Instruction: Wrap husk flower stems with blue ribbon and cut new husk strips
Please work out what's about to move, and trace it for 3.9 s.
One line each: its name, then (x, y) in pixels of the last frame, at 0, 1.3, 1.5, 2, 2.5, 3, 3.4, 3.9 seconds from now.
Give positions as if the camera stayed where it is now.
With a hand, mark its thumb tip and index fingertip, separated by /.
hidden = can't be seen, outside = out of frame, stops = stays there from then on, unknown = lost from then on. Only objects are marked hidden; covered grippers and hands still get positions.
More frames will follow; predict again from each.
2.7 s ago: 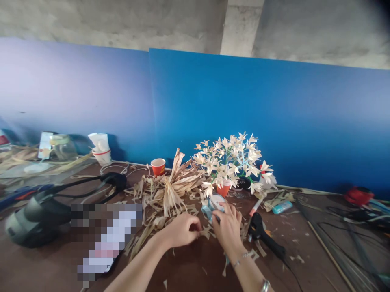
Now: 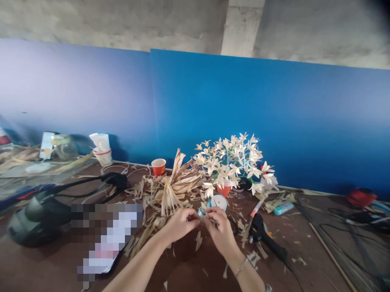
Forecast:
left hand: (201, 220)/(201, 224) (199, 219)/(201, 223) (200, 218)/(200, 224) (198, 215)/(199, 220) (193, 213)/(193, 218) (183, 207)/(183, 210) (183, 215)/(185, 217) (196, 220)/(197, 222)
right hand: (206, 217)/(205, 222) (208, 220)/(205, 221) (209, 221)/(207, 223) (215, 217)/(213, 220) (214, 218)/(211, 220) (205, 233)/(202, 237) (209, 232)/(200, 233) (207, 224)/(200, 220)

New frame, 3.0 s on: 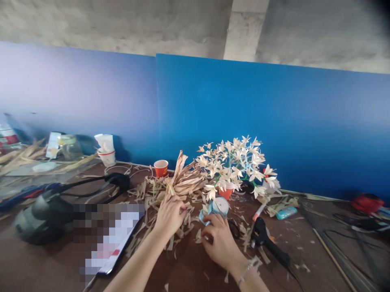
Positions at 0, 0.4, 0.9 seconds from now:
left hand: (184, 209)/(185, 212) (185, 217)/(186, 220) (198, 222)/(198, 224)
right hand: (207, 236)/(203, 240) (210, 235)/(202, 236) (209, 227)/(201, 223)

